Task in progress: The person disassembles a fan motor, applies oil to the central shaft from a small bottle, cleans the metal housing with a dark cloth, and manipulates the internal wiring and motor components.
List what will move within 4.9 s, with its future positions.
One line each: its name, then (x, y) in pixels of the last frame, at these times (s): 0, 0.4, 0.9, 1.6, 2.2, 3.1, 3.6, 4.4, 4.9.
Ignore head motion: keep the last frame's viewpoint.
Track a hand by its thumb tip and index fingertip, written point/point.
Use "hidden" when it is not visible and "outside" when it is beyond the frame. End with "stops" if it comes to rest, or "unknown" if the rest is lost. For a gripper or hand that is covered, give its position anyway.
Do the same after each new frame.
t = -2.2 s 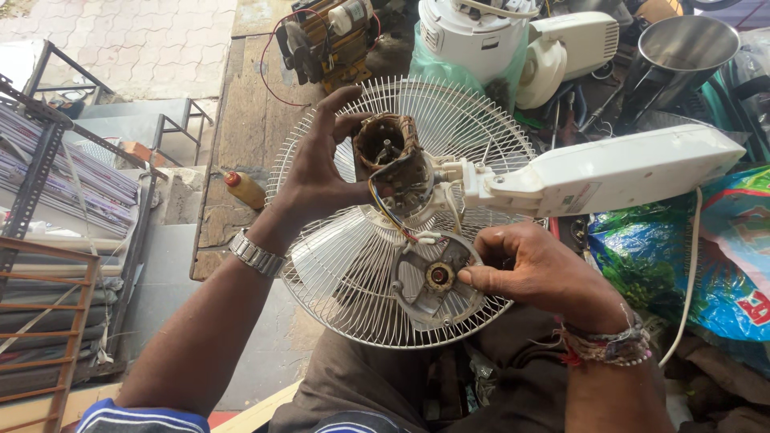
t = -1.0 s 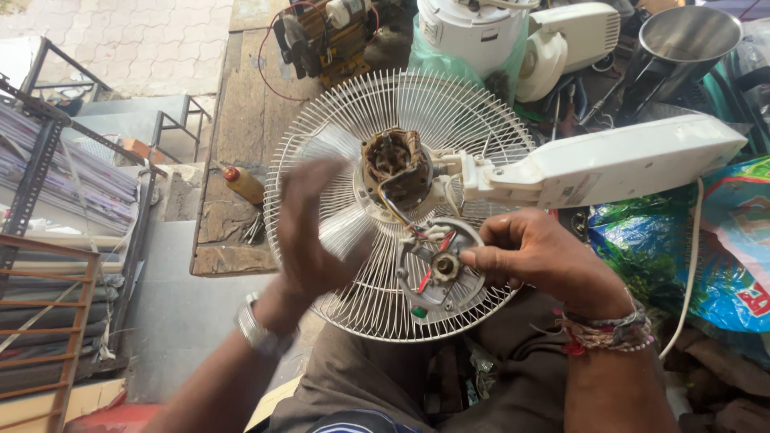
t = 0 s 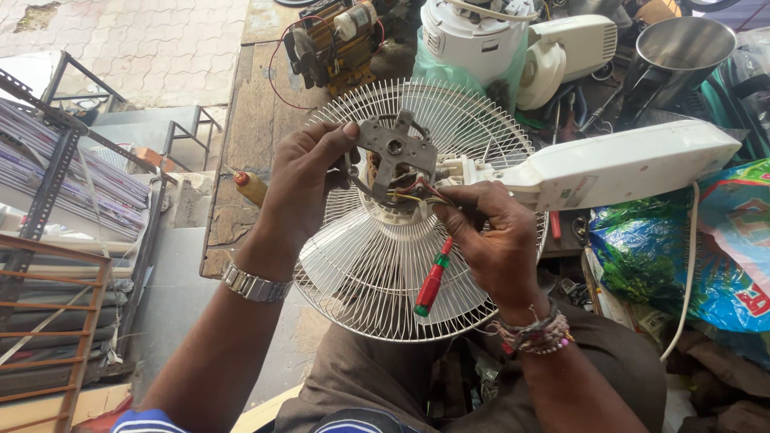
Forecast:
grey metal motor end cover: (395, 152) (401, 153) (399, 156) (407, 159) (397, 145) (402, 152) (389, 152) (393, 137) (390, 133)
bundle of coloured wires with white sleeves: (415, 194) (415, 192) (417, 193) (422, 192) (431, 186) (403, 195) (403, 200) (398, 191) (391, 186)
left hand: (349, 129)/(356, 139) (375, 159)/(362, 121) (392, 216)/(406, 94) (397, 221)/(434, 129) (404, 197)/(401, 69) (366, 159)/(448, 101) (401, 231)/(344, 115) (419, 185)/(356, 90) (401, 186)/(377, 95)
right hand: (439, 210)/(442, 193) (431, 210)/(430, 188) (433, 212)/(430, 185) (440, 206)/(437, 183) (439, 208)/(442, 187) (415, 218)/(414, 200) stops

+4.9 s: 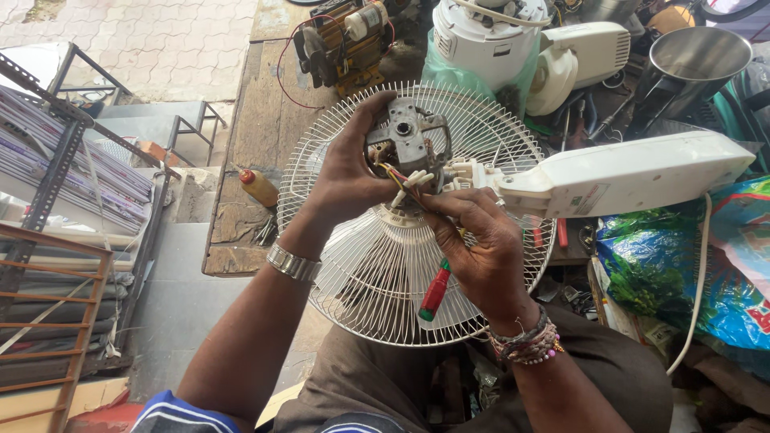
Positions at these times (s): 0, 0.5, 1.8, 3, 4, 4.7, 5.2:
bundle of coloured wires with white sleeves: (405, 188) (407, 183) (404, 193) (411, 197) (410, 198) (415, 193) (417, 203)
left hand: (414, 188)/(393, 95) (412, 195)/(394, 99) (400, 200)/(393, 92) (409, 205)/(401, 106) (403, 205)/(396, 108) (402, 203)/(400, 109) (407, 210)/(392, 109)
right hand: (428, 220)/(425, 200) (430, 217)/(428, 198) (427, 224)/(422, 204) (429, 227)/(427, 204) (418, 204)/(418, 127) (412, 202)/(422, 130) (434, 200)/(446, 129)

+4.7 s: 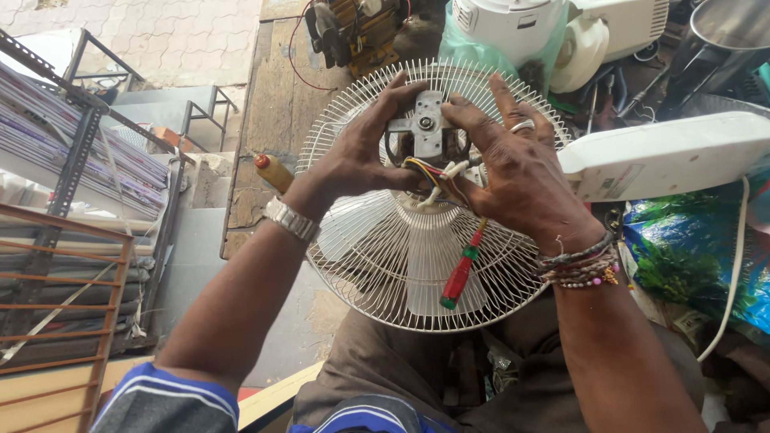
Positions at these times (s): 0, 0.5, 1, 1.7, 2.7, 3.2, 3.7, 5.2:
grey metal motor end cover: (426, 127) (426, 130) (421, 135) (422, 132) (418, 137) (421, 141) (422, 149) (429, 154)
bundle of coloured wires with white sleeves: (438, 177) (440, 188) (440, 188) (444, 188) (429, 179) (428, 189) (426, 211) (439, 212)
left hand: (422, 188)/(420, 88) (427, 195)/(412, 88) (430, 200)/(397, 91) (405, 195)/(376, 104) (428, 197)/(416, 79) (434, 191)/(428, 97) (427, 212)/(439, 108) (428, 212)/(446, 111)
right hand: (433, 186)/(445, 109) (456, 184)/(471, 108) (494, 190)/(500, 156) (451, 221)/(461, 197) (437, 198)/(443, 187) (437, 209)/(444, 192) (439, 236)/(443, 220) (516, 196)/(526, 165)

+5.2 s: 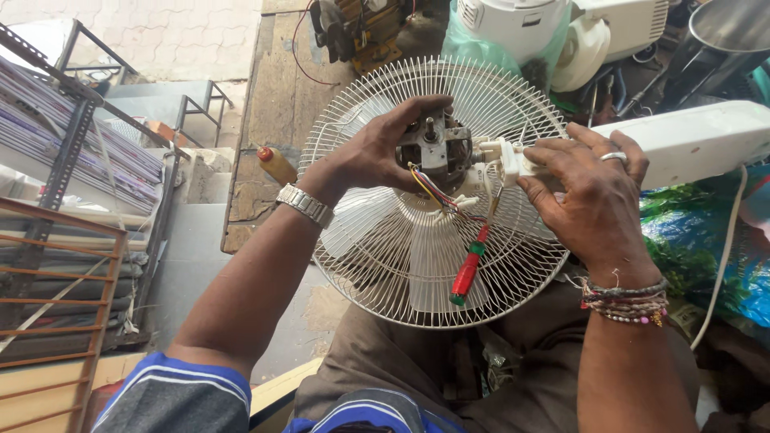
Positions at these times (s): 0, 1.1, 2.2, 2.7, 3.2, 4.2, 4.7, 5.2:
dark brown cloth: hidden hidden hidden hidden hidden (482, 302) (368, 244) (312, 212)
long brown cloth: hidden hidden hidden outside (744, 367) (524, 329) (577, 348) (691, 271)
left hand: (430, 200)/(449, 101) (440, 109)/(399, 116) (386, 153)/(386, 140) (450, 228)/(438, 196) (477, 269)/(491, 239) (455, 364)/(505, 265) (326, 203)/(336, 180) (212, 182)/(219, 154)
right hand: (517, 185)/(527, 155) (521, 188)/(529, 153) (647, 244)/(650, 255) (769, 417)/outside (686, 365)/(732, 331) (478, 358)/(599, 257) (648, 402)/(644, 349) (691, 380)/(713, 355)

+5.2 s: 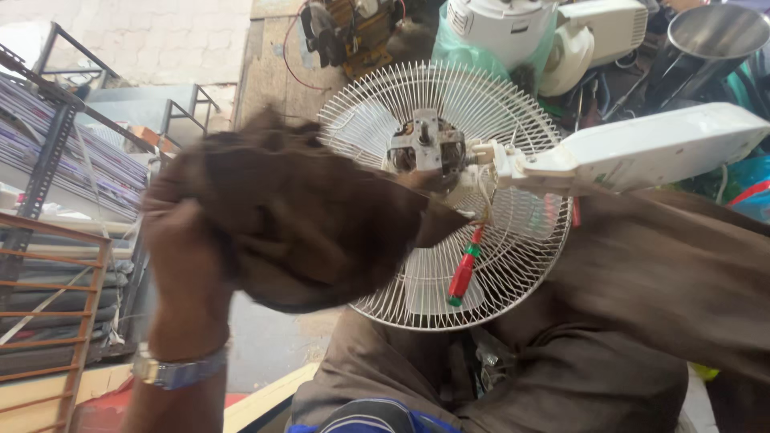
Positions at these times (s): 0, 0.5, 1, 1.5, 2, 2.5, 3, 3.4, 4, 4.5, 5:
dark brown cloth: (313, 219) (348, 222) (379, 240) (377, 233) (394, 223) (390, 219) (387, 222) stops
long brown cloth: (674, 271) (697, 337) (699, 330) (719, 388) (730, 387) stops
steel rod: hidden hidden hidden hidden hidden hidden hidden hidden (548, 267) (471, 140) (463, 49)
left hand: (212, 190)/(220, 162) (291, 185)/(294, 160) (372, 237)/(372, 205) (360, 217)/(367, 202) (419, 184)/(381, 104) (424, 194)/(402, 111) (420, 185)/(403, 112) (426, 188)/(406, 113) (423, 193)/(399, 114) (422, 189)/(408, 109) (419, 186)/(393, 104)
right hand: (676, 375)/(696, 350) (695, 371)/(708, 355) (707, 369)/(710, 355) (702, 380)/(707, 368) (595, 218)/(599, 205) (582, 186)/(598, 182) (574, 176)/(596, 163) (599, 173)/(583, 177) (544, 304)/(538, 283) (463, 180)/(492, 126) (462, 93)/(476, 42)

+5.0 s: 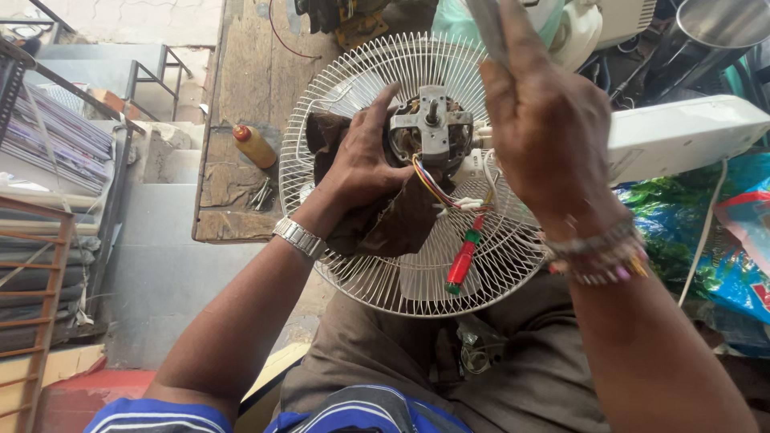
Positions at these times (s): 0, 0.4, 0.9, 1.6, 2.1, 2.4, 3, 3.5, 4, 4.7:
steel rod: (487, 26) (440, 80) (444, 148) (649, 263) (587, 199) hidden hidden hidden hidden hidden
right hand: (483, 76)/(501, 19) (464, 93)/(467, 81) (470, 192)/(471, 142) (679, 278)/(679, 260) (574, 207)/(586, 194) (581, 217)/(589, 207) (430, 111)/(442, 85) (430, 106)/(436, 95) (408, 127)/(459, 120) (570, 147)/(569, 145)

